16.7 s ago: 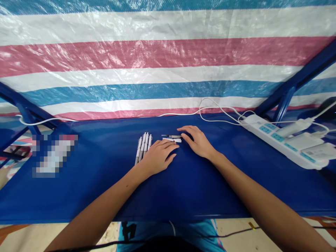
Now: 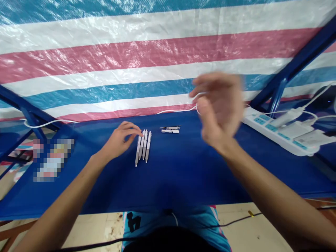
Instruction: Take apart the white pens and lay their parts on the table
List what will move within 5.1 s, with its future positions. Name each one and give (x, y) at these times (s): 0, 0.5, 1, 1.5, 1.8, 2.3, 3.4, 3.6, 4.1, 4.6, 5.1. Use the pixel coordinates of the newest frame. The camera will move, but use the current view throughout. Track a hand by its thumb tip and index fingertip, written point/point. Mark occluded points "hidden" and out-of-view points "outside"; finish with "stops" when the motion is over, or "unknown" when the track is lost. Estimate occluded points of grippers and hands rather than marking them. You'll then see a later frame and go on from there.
white pen: (149, 143) (149, 146) (150, 146) (164, 151) (163, 137) (163, 136) (164, 137) (164, 138) (164, 138) (163, 138) (161, 137)
left hand: (137, 131)/(142, 135) (145, 136)/(155, 139) (147, 139)/(157, 143) (158, 145)/(160, 147) (156, 138)/(158, 138) (156, 137)/(157, 136) (156, 137)/(159, 136) (156, 137)/(160, 135) (157, 137)/(159, 137) (155, 136)/(157, 141) (154, 133)/(154, 143)
right hand: (189, 108)/(185, 95) (176, 129)/(169, 126) (176, 131)/(169, 130) (174, 132)/(168, 135) (171, 135)/(167, 140) (172, 135)/(169, 138) (171, 138)/(170, 144) (171, 140)/(171, 147) (174, 140)/(171, 146) (176, 138)/(171, 142) (169, 139)/(166, 140)

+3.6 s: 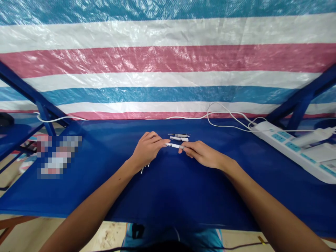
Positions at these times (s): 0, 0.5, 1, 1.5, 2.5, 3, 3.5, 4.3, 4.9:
white pen: (173, 145) (173, 144) (172, 144) (170, 143) stops
left hand: (166, 143)/(169, 141) (167, 144)/(167, 143) (164, 142)/(165, 147) (163, 139)/(161, 149) (163, 142)/(164, 143) (163, 142)/(163, 143) (164, 143)/(164, 145) stops
right hand: (181, 148)/(179, 155) (183, 148)/(179, 154) (185, 146)/(179, 150) (178, 147)/(174, 147) (178, 145)/(179, 145) (180, 146)/(180, 145) (179, 143)/(175, 146) stops

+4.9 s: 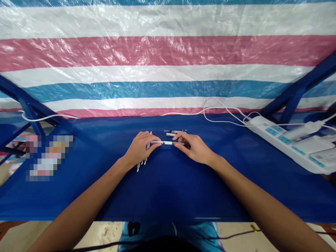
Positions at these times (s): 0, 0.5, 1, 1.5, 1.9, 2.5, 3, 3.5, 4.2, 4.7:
gray pen grip section: hidden hidden (181, 143) (182, 142) (184, 143) (187, 143) (189, 142) (191, 141) (192, 140) (194, 139)
right hand: (174, 144)/(172, 143) (175, 146)/(175, 146) (175, 145)/(173, 145) (176, 144)/(174, 145) (178, 143)/(173, 144) (182, 145)/(178, 147) (184, 144)/(180, 146) (185, 143)/(181, 146) (187, 143)/(182, 144) (189, 142)/(185, 143)

